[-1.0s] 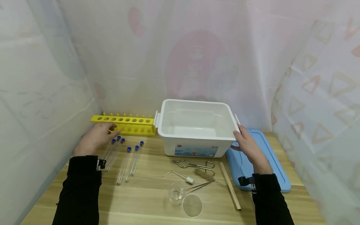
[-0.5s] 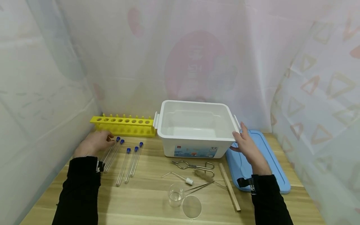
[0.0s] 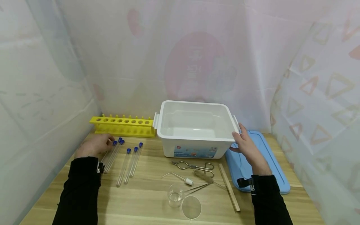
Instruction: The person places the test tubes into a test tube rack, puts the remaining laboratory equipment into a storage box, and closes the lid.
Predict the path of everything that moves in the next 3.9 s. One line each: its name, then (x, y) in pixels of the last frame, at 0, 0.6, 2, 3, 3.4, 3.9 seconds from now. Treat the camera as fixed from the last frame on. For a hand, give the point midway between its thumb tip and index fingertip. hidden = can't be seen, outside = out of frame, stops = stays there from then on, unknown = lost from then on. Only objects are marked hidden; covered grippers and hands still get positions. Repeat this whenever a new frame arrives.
clear test tube with blue cap: (108, 155) (108, 153) (106, 122) (105, 117) (105, 114) (107, 114)
left hand: (109, 144) (110, 142) (103, 109) (99, 107) (100, 105) (102, 105)

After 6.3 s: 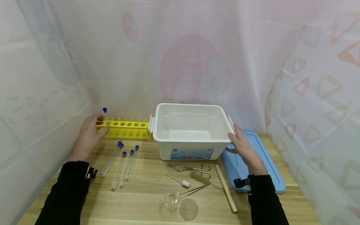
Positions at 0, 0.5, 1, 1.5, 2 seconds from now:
left hand: (102, 121) (111, 127) (117, 139) (115, 144) (113, 145)

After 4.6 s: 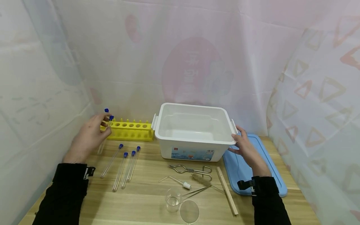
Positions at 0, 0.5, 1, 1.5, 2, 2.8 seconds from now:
clear test tube with blue cap: (105, 136) (101, 127) (96, 120) (96, 120) (98, 119) (101, 118)
left hand: (106, 122) (96, 114) (87, 111) (83, 114) (88, 114) (94, 110)

